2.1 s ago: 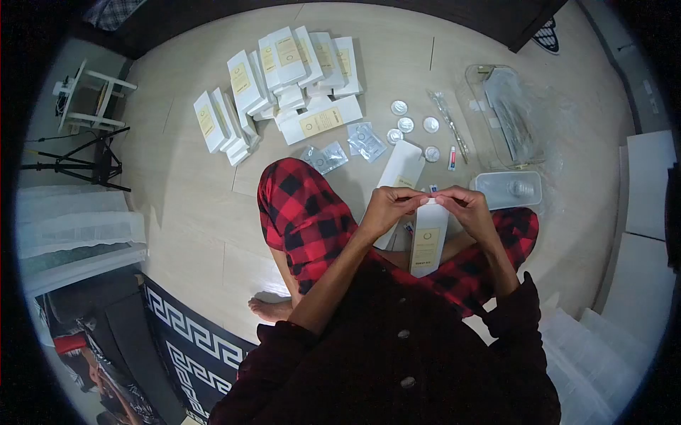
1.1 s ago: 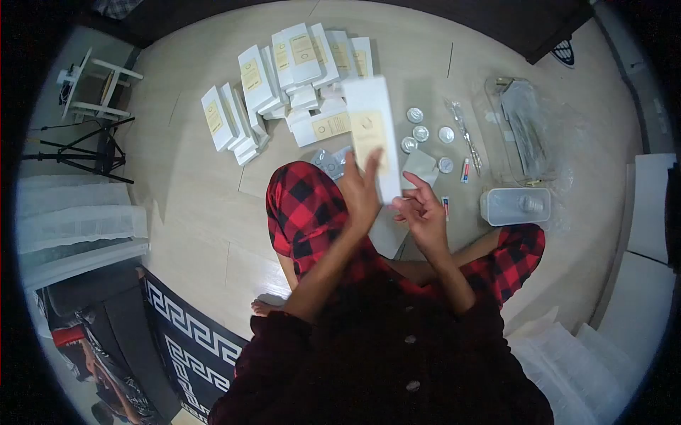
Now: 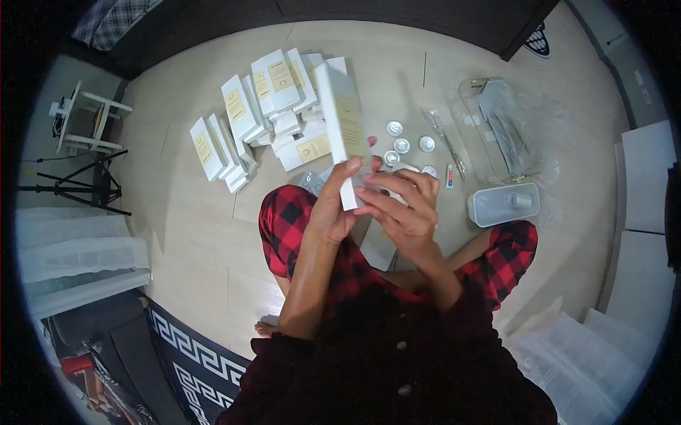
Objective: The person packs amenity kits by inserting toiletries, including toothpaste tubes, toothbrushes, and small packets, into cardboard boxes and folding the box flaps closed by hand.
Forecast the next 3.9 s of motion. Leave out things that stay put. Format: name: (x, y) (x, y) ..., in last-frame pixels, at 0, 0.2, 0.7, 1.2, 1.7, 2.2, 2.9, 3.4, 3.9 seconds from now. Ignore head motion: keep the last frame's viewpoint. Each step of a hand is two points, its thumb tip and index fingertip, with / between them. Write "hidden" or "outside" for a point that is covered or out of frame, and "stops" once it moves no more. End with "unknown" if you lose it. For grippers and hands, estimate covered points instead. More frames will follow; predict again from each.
white cardboard box with yellow label: (343, 133) (261, 103) (239, 103) stops
white cardboard box with yellow label: (385, 232) (385, 232) (385, 232) (396, 214) (441, 205) (397, 212) (349, 225) (420, 235) (415, 258)
left hand: (355, 159)/(379, 145) (288, 115)/(278, 118) (309, 123)/(274, 107) (410, 241)/(388, 203) (431, 225)/(397, 183) (365, 191)/(370, 195) (295, 200)/(311, 206) (394, 235)/(363, 200) (431, 240)/(415, 212)
right hand: (364, 211)/(365, 188) (395, 180)/(404, 158) (411, 184)/(419, 173) (402, 187)/(411, 181) (433, 199)/(430, 188) (393, 236)/(388, 226) (370, 260)/(371, 267) (404, 228)/(419, 194) (444, 229)/(446, 214)

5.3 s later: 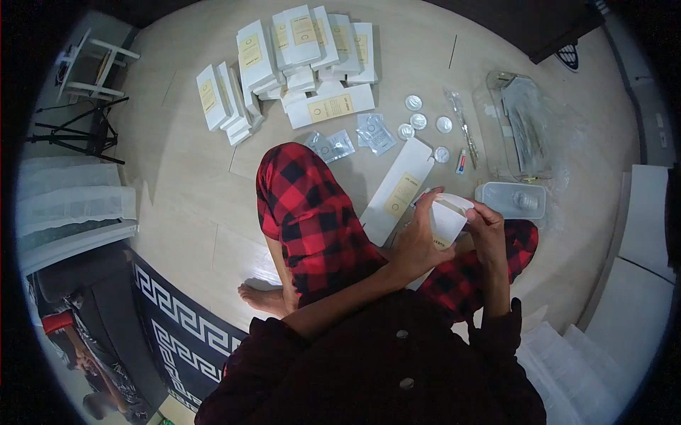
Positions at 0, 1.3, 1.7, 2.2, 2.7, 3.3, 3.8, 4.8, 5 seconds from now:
white cardboard box with yellow label: (444, 228) (442, 229) (481, 183) (378, 178) (378, 169) (375, 162) (372, 161) (373, 162) (366, 164)
small toothpaste tube: (461, 161) (461, 161) (461, 161) (460, 164) (382, 165) hidden hidden hidden hidden
small round white soap: (442, 154) (442, 154) (442, 154) (442, 154) (440, 154) (439, 154) (375, 145) hidden hidden
small flat plastic packet: (378, 135) (378, 135) (378, 135) (378, 135) (378, 135) (378, 135) (378, 135) (397, 143) (379, 154)
left hand: (453, 245)/(436, 190) (458, 246)/(431, 193) (399, 194)/(374, 141) (400, 193)/(367, 155) (396, 182)/(364, 145) (389, 175)/(354, 138) (387, 174)/(352, 140) (387, 175)/(350, 144) (384, 171)/(345, 142)
right hand: (466, 211)/(460, 199) (445, 212)/(442, 200) (504, 176)/(501, 165) (458, 164)/(461, 151) (389, 165)/(390, 147) (437, 152)/(437, 139) (380, 146)/(385, 133) (379, 152)/(394, 141) (379, 158)/(390, 153)

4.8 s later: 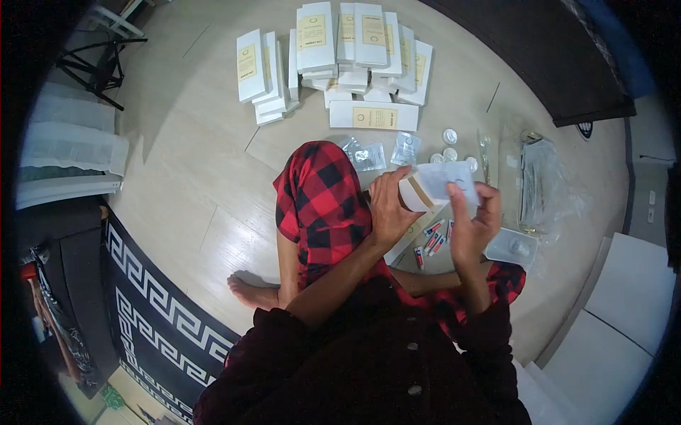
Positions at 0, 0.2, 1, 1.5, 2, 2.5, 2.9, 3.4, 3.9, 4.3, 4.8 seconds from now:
white cardboard box with yellow label: (421, 191) (415, 191) (426, 198) (453, 258) (469, 279) (473, 283) (477, 288) (476, 283) (475, 281) (477, 237) (472, 259)
small flat plastic packet: (455, 183) (435, 187) hidden hidden hidden hidden hidden hidden hidden hidden hidden
toothbrush in clear wrapper: (485, 161) (485, 161) (482, 172) (543, 336) (523, 336) (499, 315) (486, 310) (503, 317) (487, 303) hidden hidden
left hand: (428, 205)/(408, 169) (427, 201)/(404, 165) (431, 208)/(413, 171) (469, 245)/(452, 214) (477, 253)/(473, 239) (483, 259)/(480, 250) (494, 259)/(480, 252) (485, 255)/(480, 247) (486, 258)/(479, 249) (483, 254)/(464, 211) (447, 291)/(463, 235)
right hand: (448, 191)/(464, 186) (443, 195)/(457, 195) (485, 178)/(491, 176) (559, 352)/(602, 341) (498, 341)/(593, 356) (484, 334)/(509, 330) (485, 329)/(490, 331) (525, 340)/(531, 340) (490, 325)/(506, 317) (486, 244)/(495, 229) (494, 263)/(510, 244)

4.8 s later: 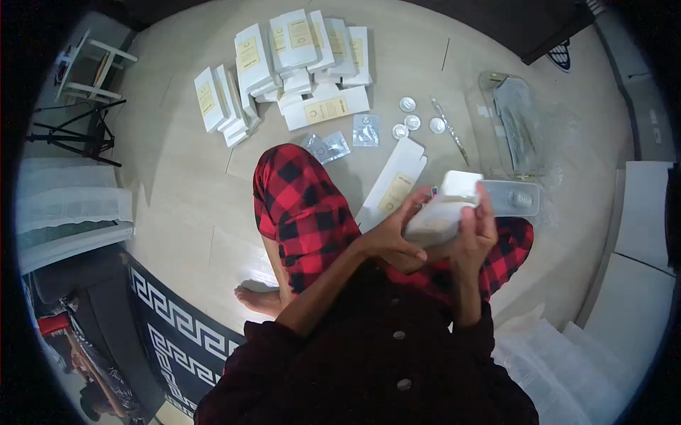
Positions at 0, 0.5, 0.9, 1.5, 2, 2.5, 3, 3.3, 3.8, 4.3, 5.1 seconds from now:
white cardboard box with yellow label: (442, 216) (456, 277) (435, 224) (410, 231) (415, 234) (424, 221) (426, 223) (417, 233) (407, 242) (405, 243) (370, 151)
left hand: (426, 258)/(431, 194) (422, 284)/(457, 239) (433, 232)/(420, 186) (412, 207)/(417, 196) (424, 217)/(412, 185) (435, 237)/(409, 186) (435, 240)/(414, 186) (429, 222)/(419, 185) (415, 214)/(420, 207) (407, 216)/(415, 206) (374, 173)/(370, 163)
right hand: (465, 213)/(480, 188) (487, 322)/(526, 312) (463, 215)/(483, 198) (437, 210)/(444, 191) (437, 213)/(442, 206) (433, 206)/(433, 195) (438, 209)/(437, 202) (439, 208)/(439, 204) (434, 219)/(433, 214) (432, 223)/(431, 212) (480, 171)/(490, 151)

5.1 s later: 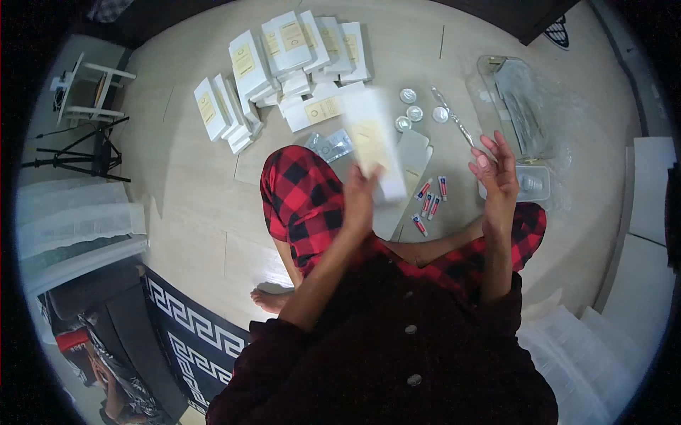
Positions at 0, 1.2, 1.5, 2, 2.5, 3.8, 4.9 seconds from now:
white cardboard box with yellow label: (372, 146) (296, 107) stops
white cardboard box with yellow label: (402, 183) (409, 179) (419, 179) (465, 170) (467, 194) (418, 157) (453, 214)
left hand: (378, 167)/(373, 158) (408, 224)/(393, 179) (412, 200)/(394, 158) (451, 202)/(435, 155) (449, 216)/(438, 153) (387, 129)/(399, 136) (455, 218)/(448, 173)
right hand: (484, 157)/(493, 136) (406, 169)/(421, 146) (412, 162)/(418, 158) (463, 179)/(458, 167) (475, 177)/(449, 164) (413, 213)/(414, 206) (465, 197)/(468, 184)

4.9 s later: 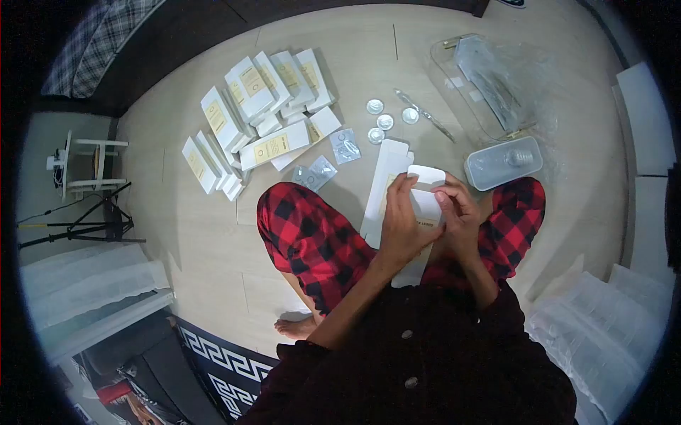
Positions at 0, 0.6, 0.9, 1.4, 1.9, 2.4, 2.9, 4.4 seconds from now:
white cardboard box with yellow label: (421, 218) (433, 215) (431, 216) (435, 215) (434, 216) (419, 238) (418, 245) (350, 165)
left hand: (437, 217)/(415, 176) (455, 228)/(413, 183) (455, 229)/(409, 184) (446, 231)/(414, 187) (451, 231)/(415, 186) (429, 209)/(425, 187) (431, 208)/(434, 197) (368, 173)/(326, 159)
right hand: (441, 195)/(441, 181) (441, 207)/(439, 194) (431, 201)/(426, 190) (436, 194)/(431, 188) (434, 195)/(431, 186) (444, 196)/(435, 188) (442, 199)/(435, 194) (395, 125)/(396, 116)

